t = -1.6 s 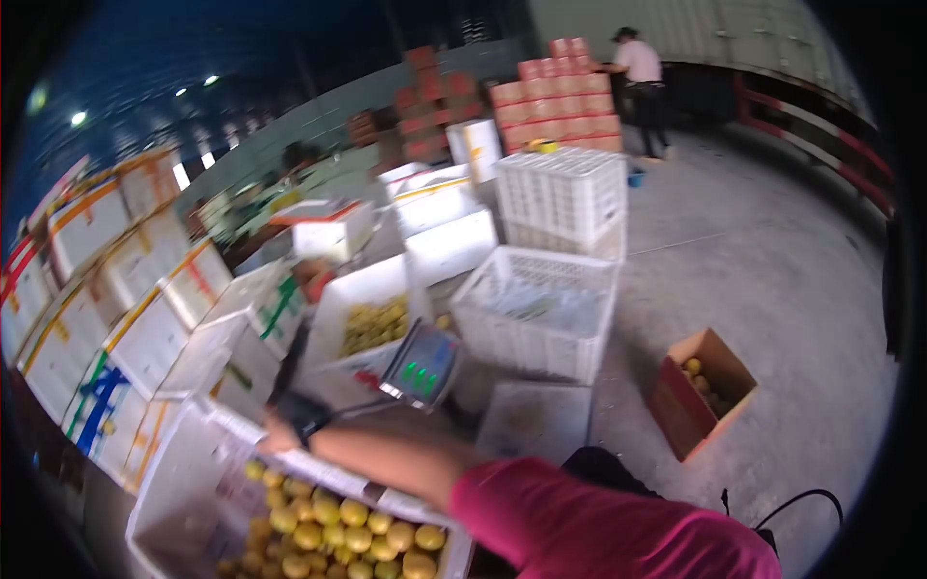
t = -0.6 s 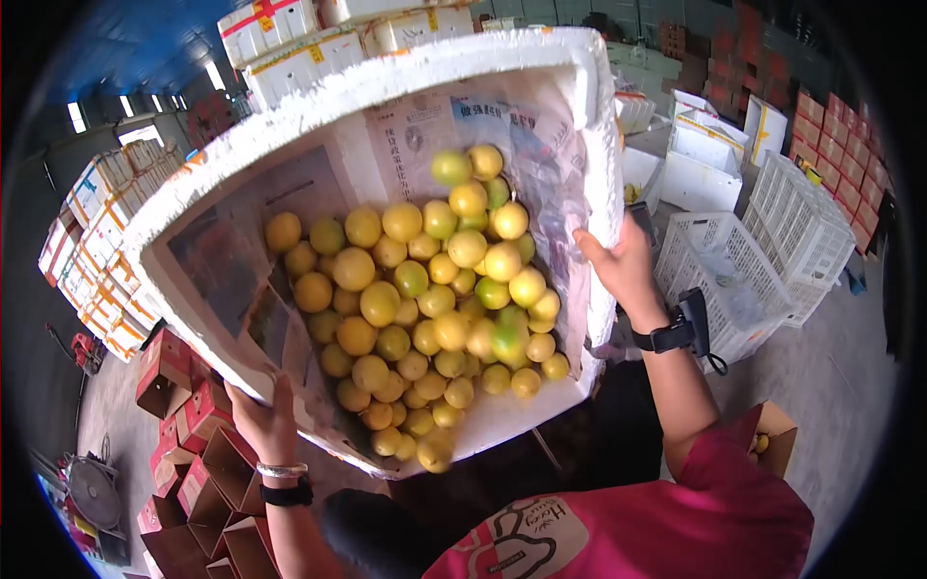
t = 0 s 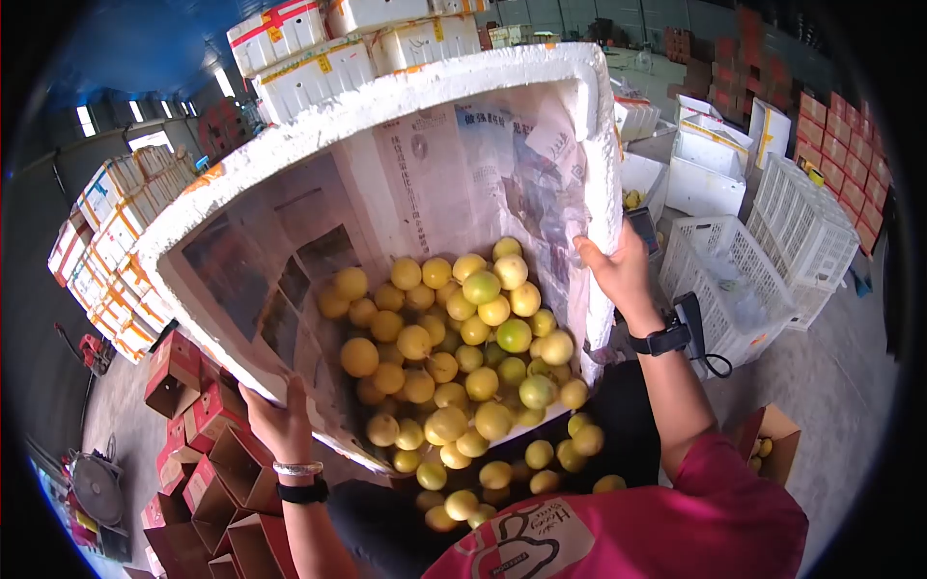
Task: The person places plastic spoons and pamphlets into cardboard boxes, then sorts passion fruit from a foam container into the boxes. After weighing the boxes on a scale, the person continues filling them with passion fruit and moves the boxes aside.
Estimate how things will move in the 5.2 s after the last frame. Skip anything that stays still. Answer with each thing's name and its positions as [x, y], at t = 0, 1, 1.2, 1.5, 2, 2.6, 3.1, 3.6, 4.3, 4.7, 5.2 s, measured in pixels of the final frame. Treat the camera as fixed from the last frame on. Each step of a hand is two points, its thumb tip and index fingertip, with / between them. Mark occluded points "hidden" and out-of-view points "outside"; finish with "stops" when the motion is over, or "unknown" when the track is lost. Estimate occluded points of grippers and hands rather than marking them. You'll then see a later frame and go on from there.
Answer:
white foam container lined with newspaper: [406, 261] [401, 266] [408, 293] [431, 297] [422, 289] [418, 289] [419, 296] [427, 279] stops
open red cardboard box: hidden [573, 437] [573, 437] [573, 437] [573, 437] [573, 437] [573, 437] [577, 422] [640, 374] [661, 334] [664, 314]
yellow passion fruit: hidden hidden hidden hidden [548, 369] [499, 381] [575, 407] hidden hidden hidden hidden
left hand: [292, 380]/[256, 365] [292, 378]/[260, 360] [299, 331]/[275, 321] [315, 288]/[298, 278] [316, 299]/[292, 291] [306, 343]/[280, 339] [320, 306]/[292, 285] [514, 471]/[514, 457] [541, 480]/[539, 467] [524, 483]/[520, 470] [518, 467]/[513, 452]
right hand: [580, 242]/[591, 217] [577, 235]/[591, 207] [569, 268]/[585, 229] [596, 487]/[588, 474] [541, 381]/[541, 355] [504, 398]/[504, 369] [571, 416]/[569, 399] [603, 396]/[608, 395] [679, 355]/[679, 355] [692, 324]/[692, 333] [554, 409]/[559, 411]

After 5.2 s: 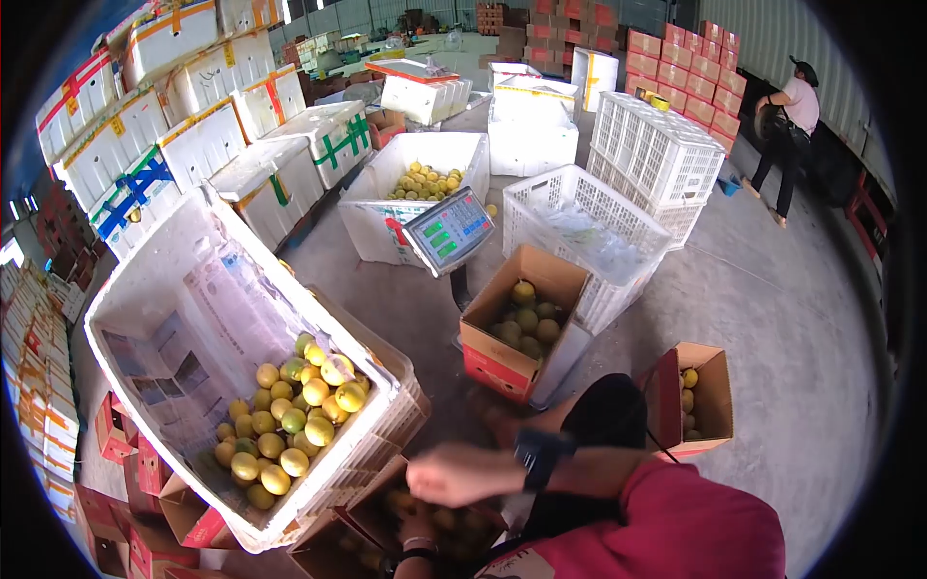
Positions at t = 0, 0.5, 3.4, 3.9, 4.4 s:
open red cardboard box: [521, 321] [521, 321] hidden [738, 292] [738, 292]
left hand: [430, 515]/[417, 501] [432, 522]/[428, 518] unknown
right hand: [420, 487]/[429, 484] [423, 389]/[424, 388] unknown

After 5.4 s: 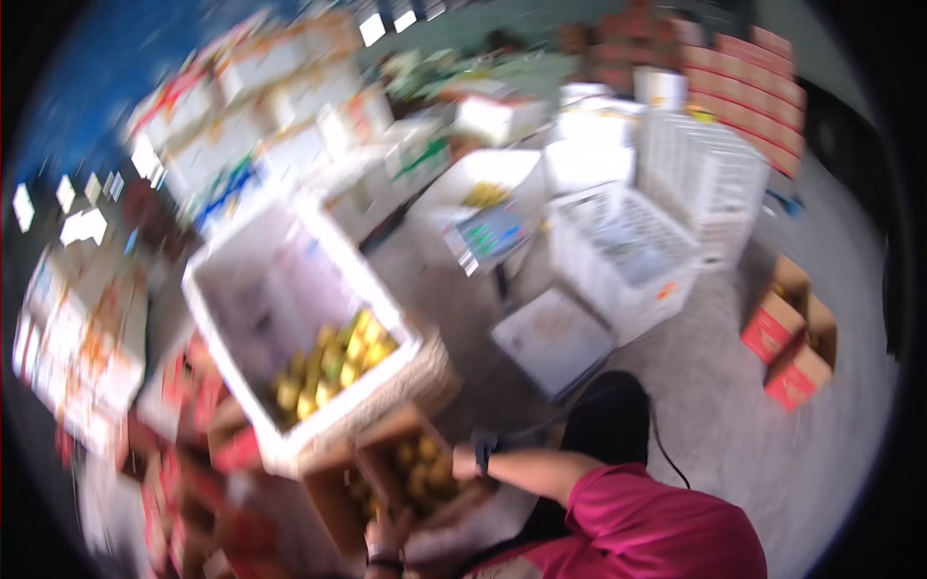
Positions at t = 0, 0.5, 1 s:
open red cardboard box: [420, 466] [485, 383] [542, 300]

